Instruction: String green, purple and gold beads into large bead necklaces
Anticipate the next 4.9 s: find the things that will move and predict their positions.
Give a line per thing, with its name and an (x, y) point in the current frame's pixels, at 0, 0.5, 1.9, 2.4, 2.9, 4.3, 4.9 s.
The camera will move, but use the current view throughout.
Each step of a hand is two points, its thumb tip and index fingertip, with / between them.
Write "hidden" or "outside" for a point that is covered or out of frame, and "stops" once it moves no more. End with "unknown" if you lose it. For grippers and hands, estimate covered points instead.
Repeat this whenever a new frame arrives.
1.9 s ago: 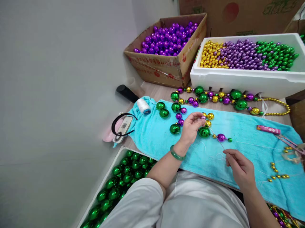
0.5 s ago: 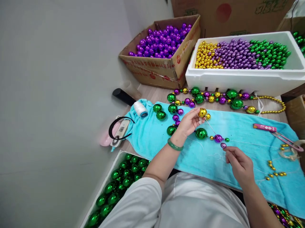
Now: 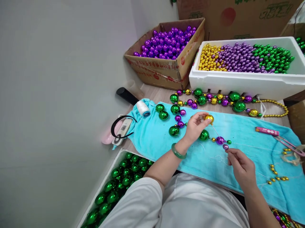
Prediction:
long beading needle: (218, 135) (219, 136) (239, 123) (253, 123) (268, 123) (217, 141) (215, 140)
small lilac bead: (225, 147) (226, 147) (245, 138) (256, 140) (269, 142) (224, 149) (228, 162)
medium gold bead: (209, 120) (212, 124) (243, 128) (256, 130) (271, 131) (218, 143) (220, 157)
small green bead: hidden hidden hidden hidden hidden (211, 139) (219, 152)
left hand: (212, 121)/(208, 115) (213, 125)/(208, 115) (265, 64)/(267, 66) unknown
right hand: (229, 154)/(226, 152) (228, 154)/(225, 152) (248, 140)/(245, 140) unknown

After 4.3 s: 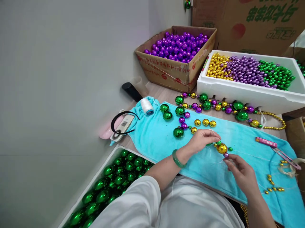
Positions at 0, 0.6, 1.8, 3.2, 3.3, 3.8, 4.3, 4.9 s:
long beading needle: (220, 146) (218, 146) (217, 139) (211, 141) (211, 141) (211, 140) (221, 144) (233, 134)
small lilac bead: (226, 155) (230, 169) stops
medium gold bead: (222, 149) (224, 163) stops
small green bead: (219, 144) (222, 158) (226, 156) (222, 158) stops
medium purple bead: (182, 120) (182, 120) (196, 122) (198, 120) (198, 120) (197, 120) (222, 139) (237, 143)
left hand: (222, 140)/(220, 140) (219, 137)/(217, 138) (199, 127)/(200, 119) (194, 118)/(197, 118) (194, 118)/(197, 118) (196, 118)/(196, 118) (225, 145)/(219, 135) (218, 77)/(219, 76)
right hand: (226, 160)/(226, 157) (224, 153)/(223, 153) (229, 156)/(226, 154) (225, 160)/(222, 158) (225, 160)/(222, 158) (225, 160)/(222, 158) (226, 155)/(224, 153) (238, 153)/(236, 152)

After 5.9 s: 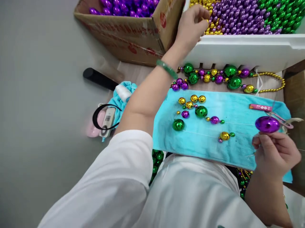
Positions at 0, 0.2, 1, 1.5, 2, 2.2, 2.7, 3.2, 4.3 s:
long beading needle: (264, 109) (246, 113) (200, 125) (201, 125) (205, 124) (207, 122) (200, 121) (200, 123) (208, 116)
medium purple bead: (267, 125) (292, 135) (210, 137) (210, 136) (212, 131) (214, 131) (207, 131) (207, 132) (213, 126)
small gold bead: (208, 22) (195, 72) (179, 109) (179, 110) (206, 123) (210, 124) (202, 125) (202, 125) (210, 121)
large green bead: (158, 94) (158, 94) (158, 94) (158, 94) (158, 94) (159, 92) (175, 98) (180, 101) (205, 113)
left hand: (205, 23)/(209, 18) (194, 71)/(198, 70) (177, 108)/(182, 107) (178, 111)/(178, 109) (197, 127)/(195, 111) (173, 103)/(168, 91) (182, 105)/(174, 90) (184, 107)/(180, 92) (188, 111)/(191, 102)
right hand: (262, 135)/(266, 134) (284, 146)/(291, 146) (218, 147)/(216, 146) (216, 146)/(215, 145) (216, 141)/(216, 140) (218, 141)/(217, 139) (213, 141)/(212, 140) (213, 142)/(212, 141) (216, 134)/(215, 134)

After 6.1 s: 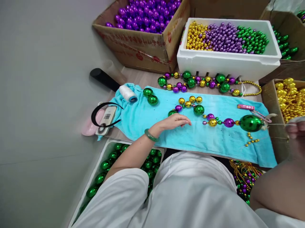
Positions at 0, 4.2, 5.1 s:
long beading needle: (276, 125) hidden (237, 102)
small lilac bead: (204, 123) (154, 109) (154, 109)
medium gold bead: (213, 123) (153, 113) (153, 113)
small green bead: (220, 123) (155, 118) (155, 118)
large green bead: (251, 124) (175, 124) (175, 124)
left hand: (188, 123)/(191, 126) (188, 109)/(186, 100) (223, 45)/(225, 46)
right hand: outside (246, 117)/(249, 118) (233, 115)/(230, 115)

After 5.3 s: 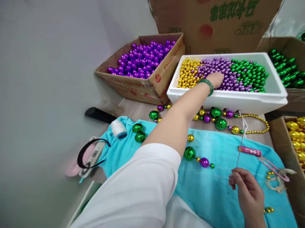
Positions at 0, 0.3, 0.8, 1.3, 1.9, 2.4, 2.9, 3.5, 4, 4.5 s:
long beading needle: (239, 154) (234, 153) (202, 164) (190, 172) (192, 172) (194, 173) (196, 173) (199, 164) (190, 168) (193, 169)
small lilac bead: hidden hidden (176, 141) (168, 156) (166, 156) (169, 154) (188, 158) (207, 185) (198, 186) (200, 184)
medium gold bead: hidden hidden hidden hidden hidden hidden hidden (172, 138) (169, 146) (175, 159)
left hand: (218, 84)/(221, 84) (215, 77)/(218, 77) (175, 140)/(179, 136) (165, 153)/(170, 150) (164, 156)/(171, 149) (166, 152)/(173, 149) (173, 153)/(183, 146) (174, 142)/(176, 135) (165, 141)/(170, 144) (176, 161)/(178, 150)
right hand: (235, 176)/(233, 173) (233, 176)/(231, 170) (212, 194)/(210, 189) (203, 205)/(201, 200) (205, 204)/(202, 200) (206, 204)/(204, 199) (206, 199)/(204, 194) (209, 195)/(208, 191) (201, 196)/(200, 193) (203, 194)/(202, 190)

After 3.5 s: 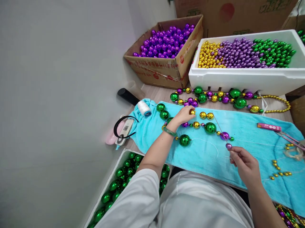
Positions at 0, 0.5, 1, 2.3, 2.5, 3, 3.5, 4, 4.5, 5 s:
long beading needle: (221, 130) (212, 135) (214, 136) (239, 130) (246, 128) (246, 127) (250, 126) (258, 122) (282, 119) (245, 123)
small lilac bead: (229, 146) (220, 148) (222, 147) (244, 149) (249, 150) (250, 152) (253, 145) (263, 142) (279, 139) (252, 143)
medium gold bead: (193, 113) (196, 113) (203, 121) (242, 141) (248, 142) (248, 143) (251, 137) (261, 134) (280, 132) (249, 134)
left hand: (195, 116)/(197, 111) (192, 110)/(197, 111) (205, 121)/(204, 115) (226, 160)/(227, 152) (224, 161)/(226, 154) (222, 164)/(224, 156) (223, 124)/(225, 121) (272, 54)/(276, 56) (283, 48)/(280, 53) (230, 102)/(235, 97)
right hand: (231, 152)/(229, 151) (223, 153)/(221, 153) (225, 153)/(223, 152) (243, 153)/(244, 152) (249, 154)/(249, 153) (248, 156)/(250, 155) (253, 150)/(253, 149) (265, 146)/(259, 145) (280, 142)/(281, 142) (254, 148)/(254, 147)

